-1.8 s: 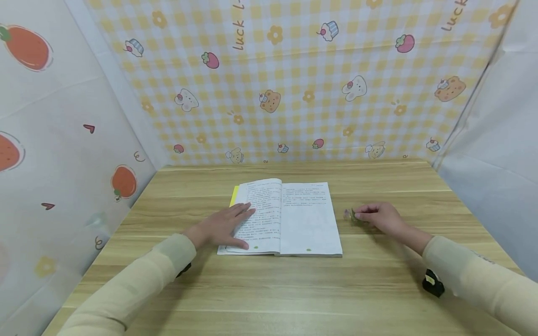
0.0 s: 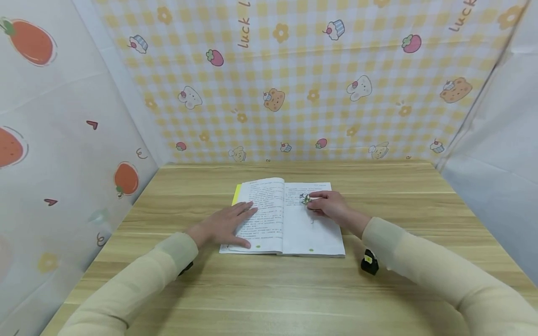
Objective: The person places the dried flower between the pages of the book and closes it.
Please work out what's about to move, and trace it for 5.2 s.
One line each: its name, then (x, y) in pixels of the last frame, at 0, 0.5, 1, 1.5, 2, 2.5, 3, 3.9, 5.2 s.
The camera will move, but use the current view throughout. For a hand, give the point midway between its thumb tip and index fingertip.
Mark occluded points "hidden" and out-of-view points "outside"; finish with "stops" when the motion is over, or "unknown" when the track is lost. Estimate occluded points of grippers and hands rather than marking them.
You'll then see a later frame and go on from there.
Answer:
dried flower sprig: (307, 201) (297, 205) (293, 207) (295, 209) stops
right hand: (305, 201) (294, 205) (291, 206) (291, 208) (305, 204) (324, 217) (328, 224) stops

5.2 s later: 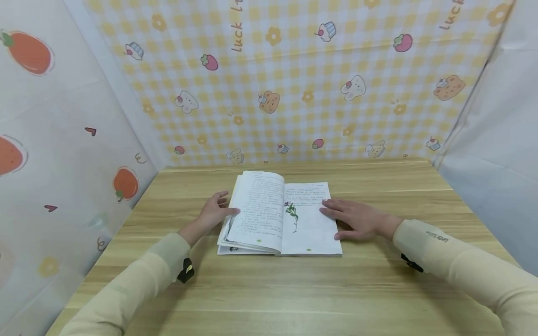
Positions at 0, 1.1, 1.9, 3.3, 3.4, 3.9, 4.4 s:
book with yellow cover: (282, 217) (281, 216) (283, 213) (301, 214) (302, 213) (307, 214) (308, 214)
left hand: (229, 201) (227, 196) (245, 178) (308, 178) (312, 180) (327, 187) (323, 212)

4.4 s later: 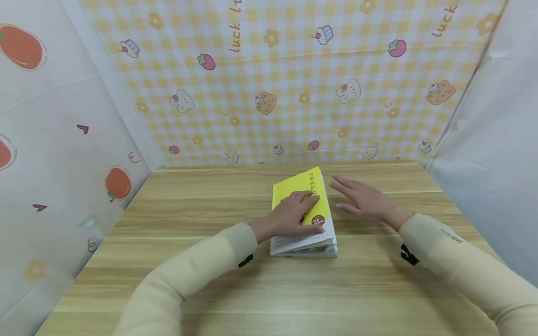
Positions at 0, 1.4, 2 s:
left hand: (319, 213) (289, 240) unknown
right hand: (331, 196) (315, 228) unknown

